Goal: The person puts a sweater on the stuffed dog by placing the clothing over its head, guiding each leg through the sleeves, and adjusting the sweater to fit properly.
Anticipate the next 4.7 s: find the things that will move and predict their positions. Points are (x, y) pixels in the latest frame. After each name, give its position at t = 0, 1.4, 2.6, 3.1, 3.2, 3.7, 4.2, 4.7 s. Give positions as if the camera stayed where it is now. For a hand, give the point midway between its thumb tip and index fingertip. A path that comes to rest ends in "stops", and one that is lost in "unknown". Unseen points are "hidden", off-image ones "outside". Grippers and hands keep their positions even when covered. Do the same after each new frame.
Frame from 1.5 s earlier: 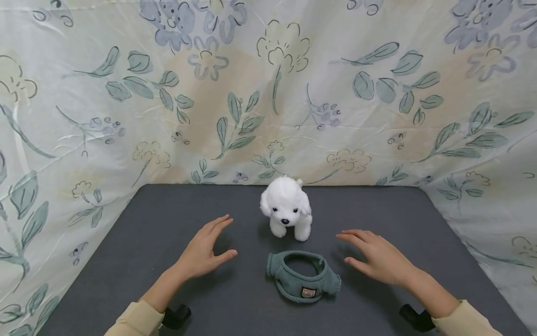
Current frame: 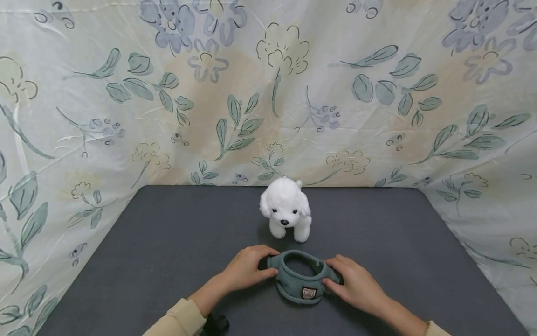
small green sweater: (301, 278) (298, 258) (291, 190) (285, 180) (285, 180) (284, 186) stops
left hand: (281, 265) (273, 249) (263, 178) (258, 169) (258, 170) (259, 178) stops
right hand: (324, 275) (331, 253) (328, 180) (317, 169) (315, 169) (311, 175) (310, 181) (312, 186)

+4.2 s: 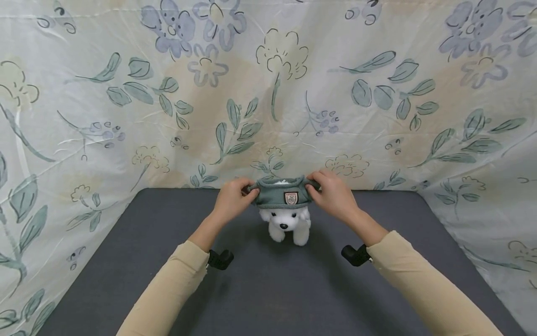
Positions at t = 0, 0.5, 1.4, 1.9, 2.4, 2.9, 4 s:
small green sweater: (282, 194) (282, 193) (283, 195) (284, 205) (285, 218) (285, 223) (285, 216)
left hand: (259, 188) (258, 186) (269, 212) (269, 223) (270, 234) (269, 238) (280, 196)
right hand: (309, 185) (310, 190) (304, 211) (307, 224) (305, 234) (306, 238) (295, 196)

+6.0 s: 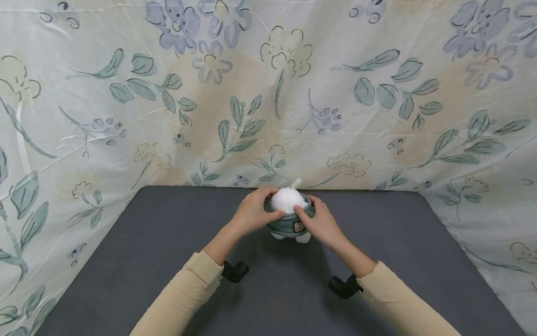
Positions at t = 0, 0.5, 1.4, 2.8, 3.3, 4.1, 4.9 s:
small green sweater: (289, 224) (288, 225) (287, 231) (301, 230) (301, 230) (296, 236) (290, 238)
right hand: (303, 202) (301, 205) (304, 215) (303, 220) (302, 220) (310, 212) (309, 216)

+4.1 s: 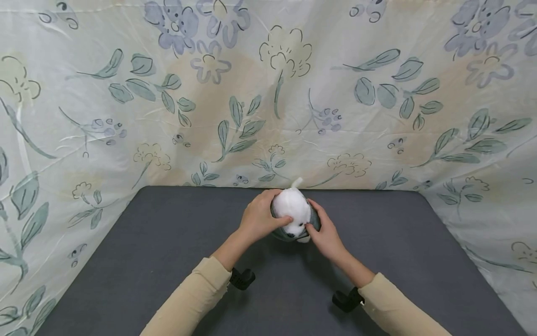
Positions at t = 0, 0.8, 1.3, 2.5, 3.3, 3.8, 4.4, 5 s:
small green sweater: (295, 236) (290, 238) (290, 238) (279, 231) (280, 232) (282, 236) (283, 236) (286, 234)
left hand: (289, 206) (289, 205) (289, 204) (286, 202) (278, 207) (274, 208) (274, 210) (276, 213)
right hand: (309, 212) (309, 216) (309, 215) (293, 206) (294, 206) (296, 205) (297, 203) (304, 208)

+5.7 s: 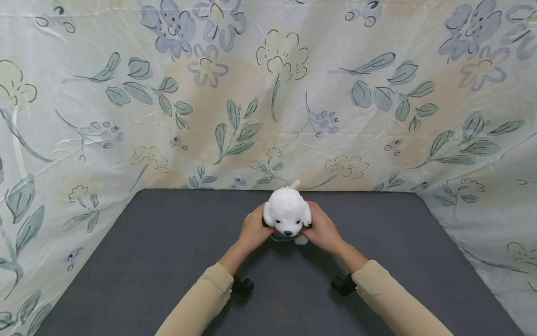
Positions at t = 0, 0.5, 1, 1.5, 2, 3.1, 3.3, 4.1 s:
white stuffed dog: (287, 214) (286, 217) (285, 226) (285, 239) (288, 262) (278, 252) (277, 253) (273, 255)
left hand: (277, 215) (275, 216) (277, 220) (278, 226) (274, 241) (263, 236) (262, 232) (272, 234)
right hand: (300, 216) (299, 215) (299, 220) (301, 230) (307, 237) (295, 228) (295, 230) (283, 225)

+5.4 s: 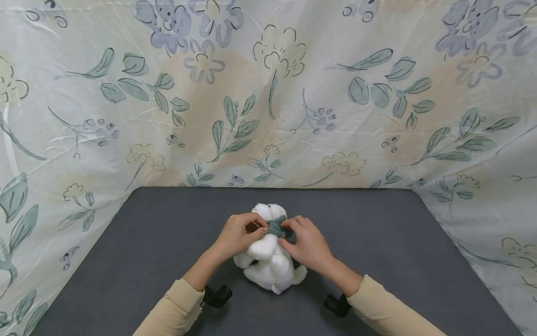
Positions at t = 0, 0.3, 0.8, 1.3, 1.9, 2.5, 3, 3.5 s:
small green sweater: (277, 228) (275, 226) (271, 227) (271, 225) (266, 230) (269, 233) (272, 233) (273, 234)
left hand: (268, 230) (268, 232) (260, 247) (267, 243) (276, 235) (272, 245) stops

